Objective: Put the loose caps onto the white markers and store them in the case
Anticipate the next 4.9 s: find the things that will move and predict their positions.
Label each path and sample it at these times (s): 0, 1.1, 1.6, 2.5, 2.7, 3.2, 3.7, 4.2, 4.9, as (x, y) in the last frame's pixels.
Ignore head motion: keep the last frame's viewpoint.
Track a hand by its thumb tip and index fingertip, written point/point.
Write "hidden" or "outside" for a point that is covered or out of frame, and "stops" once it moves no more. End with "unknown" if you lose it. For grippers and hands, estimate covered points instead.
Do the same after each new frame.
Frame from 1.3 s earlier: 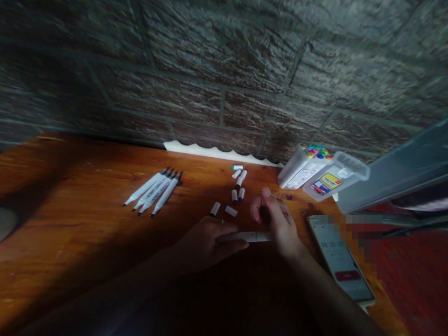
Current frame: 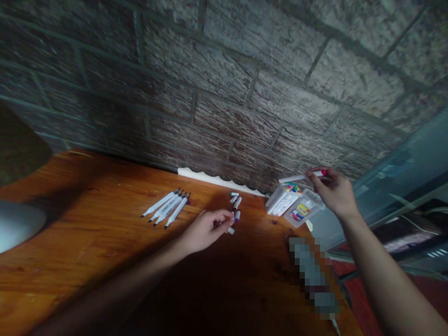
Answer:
white marker with purple tips: (158, 203) (158, 203) (158, 203) (180, 196) (222, 212) (229, 220) (227, 218) (232, 227) (257, 218)
white cap with dark purple end: (237, 216) (237, 216) (237, 216) (237, 216) (238, 217) (242, 214) (243, 215) (233, 215) (229, 219)
left hand: (234, 222)/(236, 223) (236, 222)/(238, 228) (237, 236)/(237, 238) (184, 197)/(181, 199) (223, 210)/(220, 204) (231, 222)/(232, 216) (229, 226)/(229, 217) (232, 235)/(235, 227) (232, 226)/(222, 223)
right hand: (306, 175)/(309, 174) (316, 173)/(317, 174) (317, 177)/(319, 178) (242, 217)/(241, 212) (236, 217)/(235, 213) (244, 219)/(242, 212) (240, 222)/(240, 213) (235, 227)/(233, 223) (263, 207)/(260, 203)

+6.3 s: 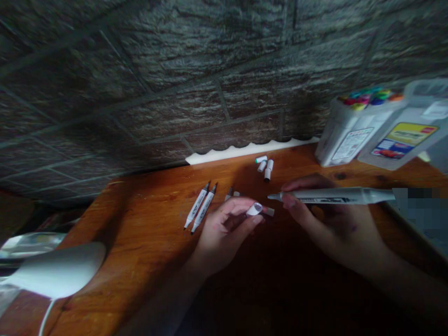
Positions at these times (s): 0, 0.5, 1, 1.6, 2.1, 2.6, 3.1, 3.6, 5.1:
white marker with purple tips: (332, 196) (329, 171) (327, 169) (322, 178) (273, 175) (206, 158) (271, 185) (275, 190) (286, 231)
white cap with dark purple end: (254, 210) (249, 201) hidden hidden (231, 199) stops
white cap with purple end: hidden hidden hidden (261, 200) (261, 204) (220, 192) (259, 214) hidden hidden
white cap with purple end: (270, 164) (270, 164) (270, 164) (270, 164) (271, 163) (272, 162) (306, 135) (298, 160) hidden
left hand: (264, 218)/(261, 210) (251, 208)/(252, 199) (257, 205)/(257, 190) (262, 209)/(264, 198) (265, 210)/(269, 201) (224, 193)/(225, 177) (265, 220)/(269, 213) (262, 220)/(268, 213) (287, 241)/(283, 239)
right hand: (285, 202)/(282, 196) (292, 181)/(291, 183) (293, 175)/(294, 185) (287, 186)/(289, 193) (277, 195)/(268, 183) (260, 163)/(261, 159) (308, 143)/(305, 121) (302, 167)/(300, 156) (328, 141)/(318, 192)

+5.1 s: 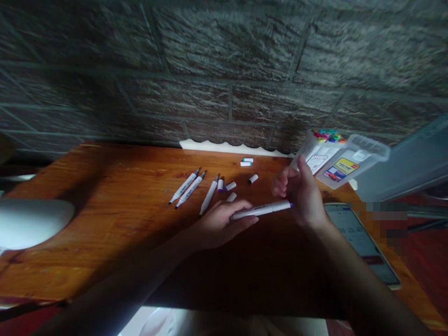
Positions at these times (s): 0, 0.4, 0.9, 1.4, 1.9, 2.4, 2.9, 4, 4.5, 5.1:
white marker with purple tips: (258, 211) (257, 219) (242, 209) (236, 202) (307, 150) (371, 102) (348, 119) (346, 175) (327, 166) (331, 159)
left hand: (256, 220)/(253, 220) (255, 225)/(253, 229) (245, 214)/(248, 204) (236, 193)/(230, 176) (229, 184)/(231, 177) (235, 191)/(239, 185) (236, 193)/(240, 186) (239, 196)/(242, 189) (239, 198)/(243, 190) (240, 200)/(244, 192)
right hand: (297, 155)/(284, 187) (276, 173)/(260, 205) (248, 193)/(252, 208) (241, 213)/(244, 223) (294, 156)/(289, 155) (353, 108)/(358, 116) (343, 106)/(349, 90) (333, 143)/(334, 148) (331, 142)/(331, 144) (319, 135)/(336, 137)

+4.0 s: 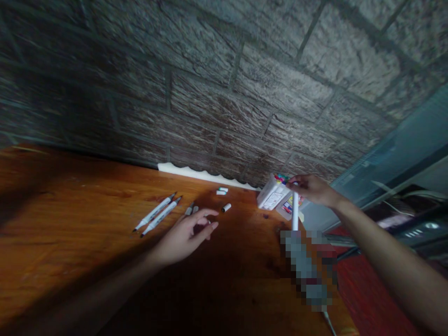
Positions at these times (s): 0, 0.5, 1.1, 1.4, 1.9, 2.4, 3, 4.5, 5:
white marker with purple tips: (295, 211) (284, 204) (286, 198) (280, 194) (276, 193) (298, 205) (285, 202) hidden hidden
clear plastic case with yellow label: (289, 207) (289, 207) (289, 207) (289, 207) (289, 207) (289, 207) (289, 207) (289, 207) (300, 207)
left hand: (217, 226)/(219, 219) (217, 227)/(220, 220) (217, 229)/(220, 222) (218, 231)/(221, 223) (218, 232)/(222, 224) (220, 233)/(223, 226) (218, 233)/(221, 226) (219, 237)/(223, 230) (222, 246)/(225, 242)
right hand: (287, 187)/(288, 190) (285, 187)/(286, 187) (279, 180)/(289, 183) (278, 182)/(289, 185) (279, 181)/(286, 185) (299, 185)/(295, 185) (283, 184)/(285, 184) (306, 178)/(306, 179) (303, 197)/(312, 188)

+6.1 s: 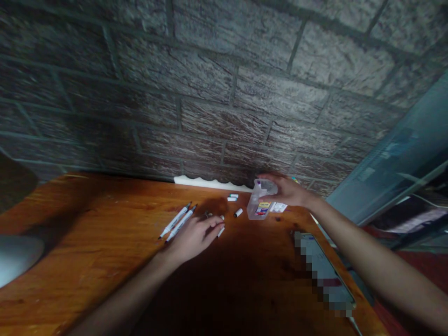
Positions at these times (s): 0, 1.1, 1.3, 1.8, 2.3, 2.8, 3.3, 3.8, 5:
white marker with green tips: (201, 223) (201, 223) (205, 229) (210, 210) (225, 222) (259, 212) (264, 210) (268, 216) (259, 221)
clear case full of colored markers: (281, 201) (301, 191) stops
white cap with dark end: (221, 231) (221, 231) (221, 231) (221, 231) (221, 231) (221, 231) (219, 218) (222, 228) (222, 228)
left hand: (223, 226)/(225, 227) (201, 217)/(196, 222) (208, 229)/(202, 234) (211, 211)/(209, 213) (222, 227)/(220, 221) (232, 243)/(238, 231) (223, 224)/(225, 212) (228, 235)/(227, 226) (226, 235)/(227, 227)
right hand: (263, 199)/(258, 177) (303, 198)/(311, 192) (292, 213)/(289, 211) (229, 229)/(225, 231) (229, 232)/(227, 233) (252, 205)/(245, 211) (261, 208)/(244, 207) (244, 224)/(243, 222) (237, 231)/(235, 224)

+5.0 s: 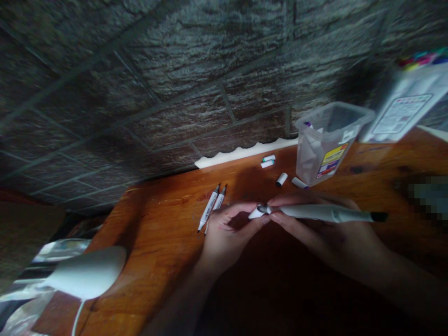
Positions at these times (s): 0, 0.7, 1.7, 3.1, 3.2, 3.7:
white marker with green tips: (326, 214) (386, 164) (399, 143) (322, 203) (324, 199) (305, 198)
white cap with green end: (267, 164) (267, 164) (258, 163) (251, 197) (257, 198) (269, 213)
left hand: (267, 220)/(264, 209) (266, 221)/(263, 205) (266, 166)/(266, 167) (244, 199)/(242, 192) (250, 203)/(248, 199) (269, 217)/(270, 210)
right hand: (280, 217)/(272, 209) (320, 168)/(314, 170) (355, 144)/(343, 173) (286, 206)/(281, 196) (285, 204)/(279, 195) (275, 211)/(274, 206)

